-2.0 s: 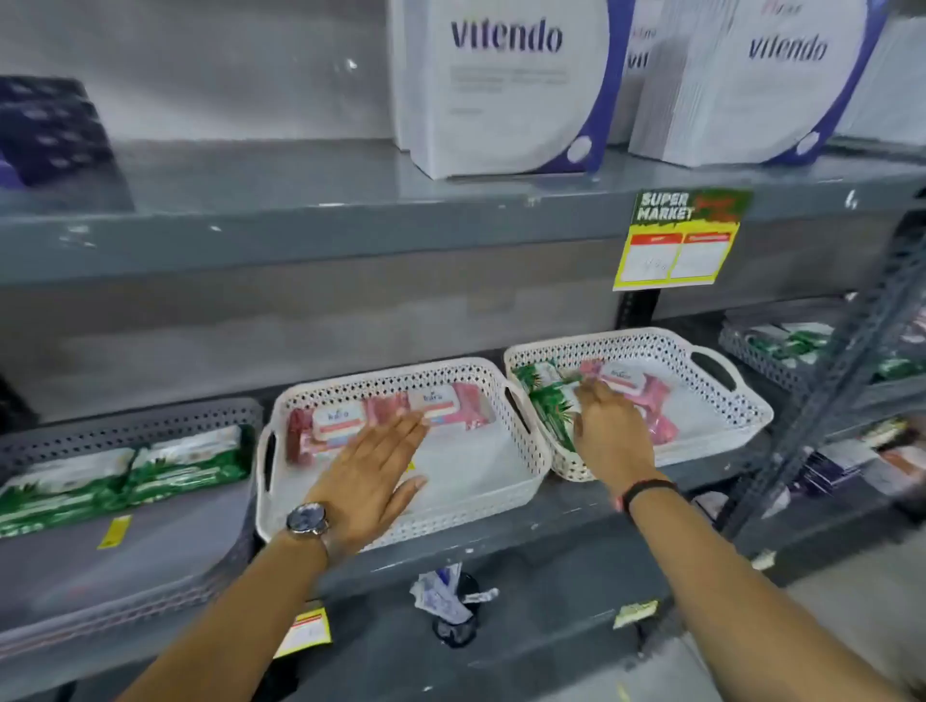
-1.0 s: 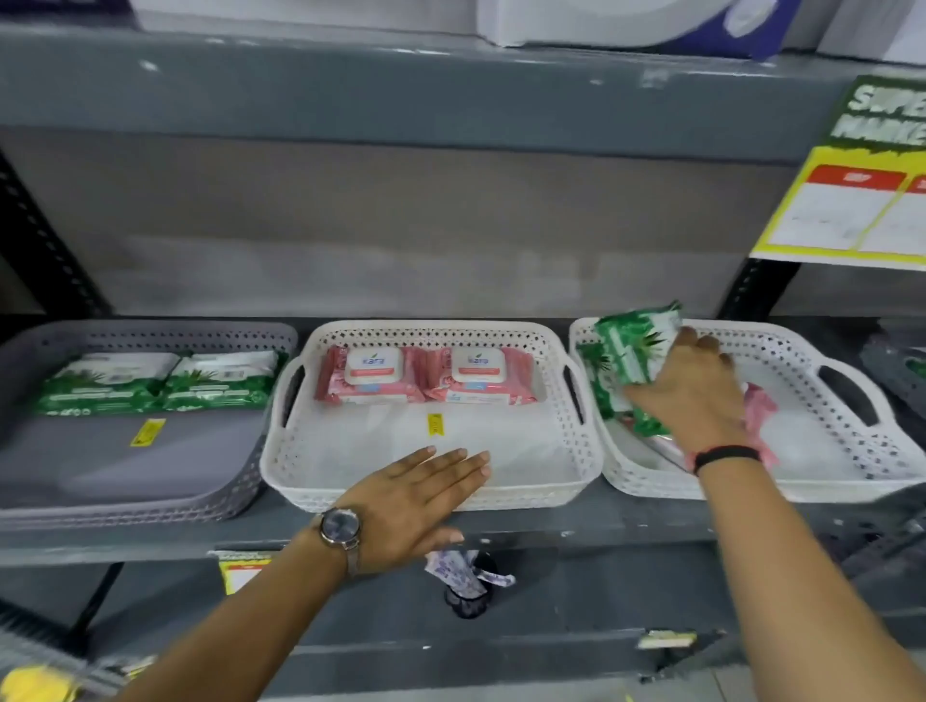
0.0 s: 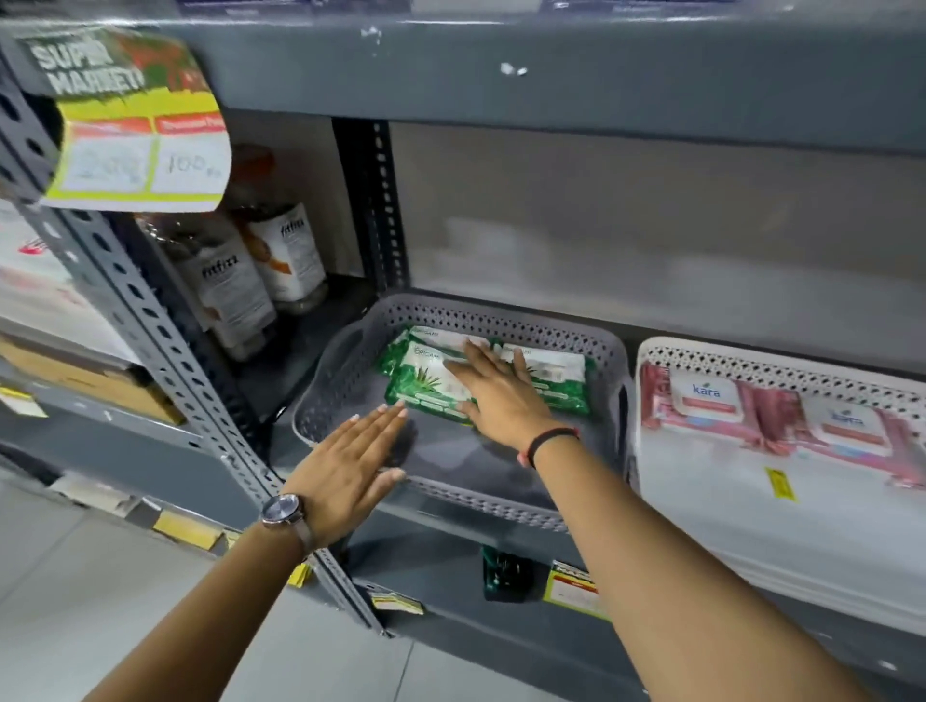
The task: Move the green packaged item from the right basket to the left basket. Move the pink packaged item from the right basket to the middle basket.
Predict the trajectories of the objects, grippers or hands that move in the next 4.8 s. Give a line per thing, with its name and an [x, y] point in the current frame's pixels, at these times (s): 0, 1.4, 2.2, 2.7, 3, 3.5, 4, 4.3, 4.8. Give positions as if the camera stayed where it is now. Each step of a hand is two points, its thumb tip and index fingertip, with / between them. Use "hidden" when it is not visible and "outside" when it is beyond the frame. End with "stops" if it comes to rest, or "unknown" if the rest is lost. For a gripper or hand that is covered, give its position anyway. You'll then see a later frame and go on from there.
green aloe wipes pack: hidden outside [534, 365] [555, 405] stops
pink Kara wipes pack: outside outside outside outside outside outside [916, 418] [783, 449] [849, 471]
left hand: [415, 454]/[399, 406] [876, 610]/[813, 538] [485, 439]/[456, 406] [640, 480]/[603, 435] [876, 565]/[815, 506] [892, 593]/[832, 531] [782, 537]/[704, 486] [776, 530]/[697, 475] outside/[917, 552]
right hand: [461, 397]/[443, 353] outside [555, 420]/[539, 364] [658, 381]/[636, 343] outside outside [854, 452]/[890, 379] [744, 488]/[748, 403] outside

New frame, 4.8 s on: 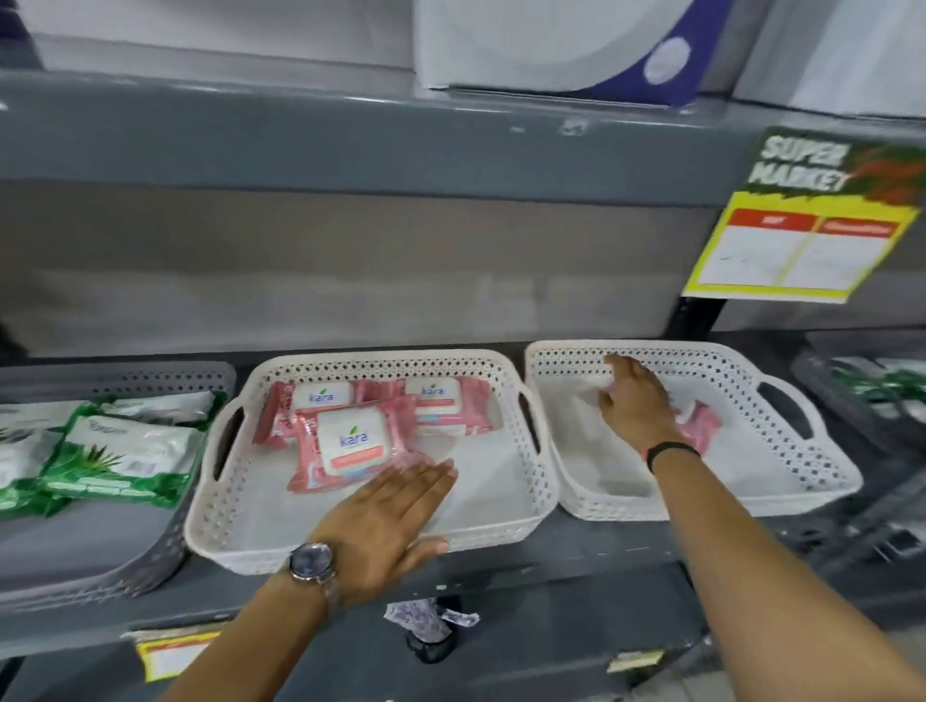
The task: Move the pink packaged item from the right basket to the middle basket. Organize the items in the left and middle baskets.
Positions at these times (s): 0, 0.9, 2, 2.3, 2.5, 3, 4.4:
green aloe wipes pack: [23, 472] [23, 472] [23, 472] [23, 472] [23, 472] [23, 472] outside
green aloe wipes pack: [124, 457] [124, 457] [124, 457] [124, 457] [124, 457] [124, 457] [98, 457]
pink Kara wipes pack: [352, 441] [352, 441] [318, 463] [318, 464] [317, 464] [324, 464] [297, 466]
pink Kara wipes pack: [677, 421] [548, 328] [439, 457] [438, 458] [435, 458] [436, 460] [404, 456]
left hand: [448, 503]/[434, 486] [392, 514]/[391, 442] [309, 478]/[328, 412] [312, 481]/[329, 414] [314, 484]/[333, 415] [349, 411]/[331, 377] outside/[1, 426]
right hand: [603, 392]/[606, 360] [546, 365]/[569, 320] [446, 475]/[432, 419] [445, 474]/[430, 419] [435, 476]/[430, 421] [415, 411]/[426, 377] [84, 511]/[109, 418]

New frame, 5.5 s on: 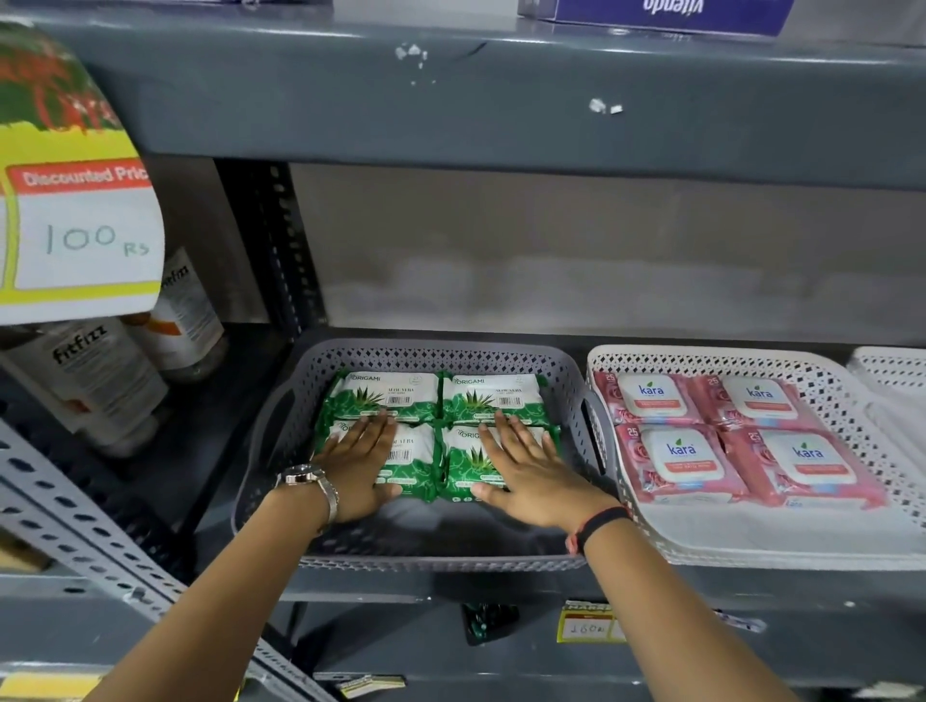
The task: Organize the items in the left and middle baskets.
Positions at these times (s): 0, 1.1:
left hand: [401, 481]/[396, 415] [414, 409]/[402, 375]
right hand: [473, 482]/[480, 421] [469, 414]/[479, 377]

